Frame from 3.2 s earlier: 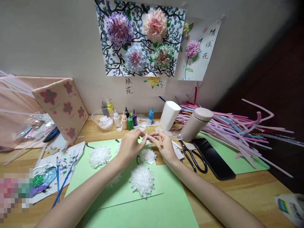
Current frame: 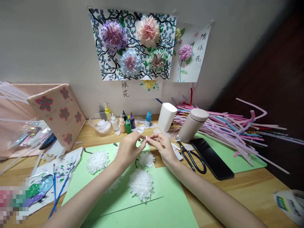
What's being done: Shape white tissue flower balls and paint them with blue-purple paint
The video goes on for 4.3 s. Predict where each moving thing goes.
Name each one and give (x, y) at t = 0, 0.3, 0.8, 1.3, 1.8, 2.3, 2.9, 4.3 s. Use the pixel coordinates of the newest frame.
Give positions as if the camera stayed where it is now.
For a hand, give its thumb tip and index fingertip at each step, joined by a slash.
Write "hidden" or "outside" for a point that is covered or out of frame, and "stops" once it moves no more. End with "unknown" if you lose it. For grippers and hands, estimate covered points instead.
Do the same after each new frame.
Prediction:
small white tissue square: (146, 138) (146, 138) (144, 138) (145, 139) (145, 140) (145, 139) (145, 140) (158, 162)
small white tissue square: hidden hidden hidden hidden hidden hidden (141, 134) (150, 141)
left hand: (145, 140)/(146, 140) (145, 140)/(145, 139) (143, 141)/(147, 139) (145, 139)/(145, 140) (145, 139)/(145, 141) (144, 137)/(145, 140) (139, 134)/(142, 133) (156, 160)/(156, 160)
right hand: (148, 138)/(150, 138) (149, 138)/(149, 138) (149, 138)/(149, 138) (148, 141)/(148, 139) (147, 142)/(148, 139) (148, 141)/(150, 139) (148, 142)/(151, 139) (171, 163)/(169, 174)

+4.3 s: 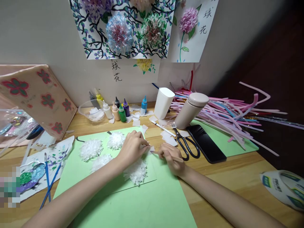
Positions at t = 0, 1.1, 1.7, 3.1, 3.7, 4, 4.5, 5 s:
peach-colored flat craft stick: (169, 156) (164, 150) (164, 150) (169, 149) stops
left hand: (149, 147)/(150, 147) (131, 139)/(136, 139) (131, 139)/(135, 139) (129, 136)/(141, 134) (128, 142)/(142, 134) unknown
right hand: (164, 150)/(162, 160) (159, 142)/(156, 152) (159, 142)/(157, 152) (169, 141)/(164, 153) stops

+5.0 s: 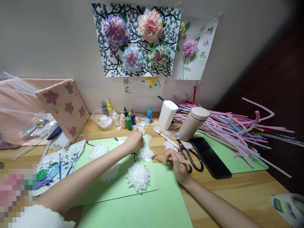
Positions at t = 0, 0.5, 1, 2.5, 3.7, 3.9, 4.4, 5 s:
small white tissue square: (144, 139) (144, 138) (151, 156) (149, 156) hidden hidden hidden hidden
small white tissue square: (148, 137) (148, 137) (148, 137) (148, 137) (148, 137) (148, 137) (147, 133) (146, 162)
left hand: (142, 142)/(141, 141) (142, 142)/(142, 143) (151, 155)/(146, 154) (135, 146)/(139, 148) (136, 145)/(139, 148) (142, 133)/(142, 134) (146, 132)/(145, 132) (149, 161)/(148, 159)
right hand: (171, 151)/(167, 162) (171, 152)/(167, 163) (168, 153)/(164, 164) (163, 152)/(160, 162) (165, 153)/(162, 163) (169, 151)/(164, 162) (171, 151)/(166, 161) (163, 155)/(161, 166)

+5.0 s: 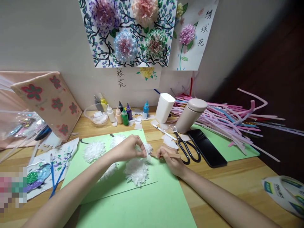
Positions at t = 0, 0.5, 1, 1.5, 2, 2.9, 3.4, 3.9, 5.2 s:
peach-colored flat craft stick: (166, 155) (166, 153) (166, 160) (168, 158) (164, 159) (160, 154) (155, 149) (162, 142) (161, 136)
small white tissue square: (144, 157) (142, 149) (136, 143) (147, 150) (145, 150) (145, 148) hidden hidden hidden
left hand: (148, 156)/(146, 154) (141, 147)/(139, 147) (136, 139)/(134, 140) (145, 149)/(145, 150) (144, 147)/(143, 147) (130, 144)/(134, 147) (131, 144)/(134, 147) (132, 141)/(134, 144) (131, 132)/(142, 128)
right hand: (161, 148)/(160, 160) (162, 148)/(159, 158) (158, 155)/(156, 163) (164, 151)/(161, 161) (155, 155)/(153, 161) (153, 149)/(152, 158) (148, 144)/(149, 154) (159, 135)/(156, 146) (162, 129)/(158, 138)

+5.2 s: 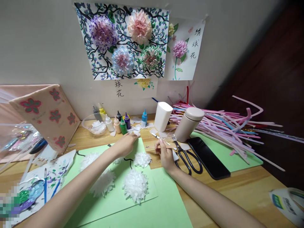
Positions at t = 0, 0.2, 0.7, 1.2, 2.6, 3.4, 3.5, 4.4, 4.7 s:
peach-colored flat craft stick: (161, 147) (161, 147) (173, 157) (167, 163) (162, 159) (163, 166) (162, 166) (164, 163) (165, 160)
small white tissue square: (136, 133) (142, 139) (152, 171) (153, 166) (147, 162) hidden hidden hidden hidden
left hand: (129, 143)/(141, 138) (134, 143)/(144, 141) (138, 168)/(152, 172) (139, 168)/(151, 175) (125, 155)/(135, 146) (125, 156)/(136, 147) (125, 156)/(135, 148) (125, 154)/(136, 149) (124, 155)/(133, 151)
right hand: (161, 140)/(157, 149) (160, 140)/(155, 148) (172, 149)/(168, 160) (164, 152)/(164, 166) (158, 151)/(157, 161) (156, 159)/(157, 170) (155, 159)/(156, 170) (158, 155)/(158, 167) (162, 153)/(158, 162)

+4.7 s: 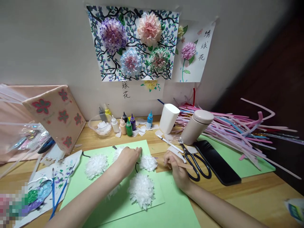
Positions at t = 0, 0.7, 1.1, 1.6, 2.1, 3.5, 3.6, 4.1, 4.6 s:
peach-colored flat craft stick: (174, 162) (147, 140) (140, 133) (141, 130) (146, 128) (173, 163) (176, 163) (170, 168) (168, 168)
small white tissue square: hidden hidden (136, 129) (137, 129) (138, 131) (154, 158) (153, 157) (152, 153) (152, 154)
left hand: (131, 156)/(140, 152) (132, 156)/(139, 152) (131, 158)/(138, 154) (131, 160)/(138, 154) (131, 158)/(137, 155) (152, 154)/(149, 156) (151, 153)/(149, 155) (149, 152)/(148, 154) (143, 144)/(141, 146)
right hand: (170, 155)/(167, 164) (141, 135)/(139, 136) (139, 132)/(137, 135) (141, 131)/(138, 133) (145, 131)/(142, 132) (165, 156)/(164, 158) (172, 157)/(162, 161) (164, 159)/(159, 168) (162, 161)/(158, 169)

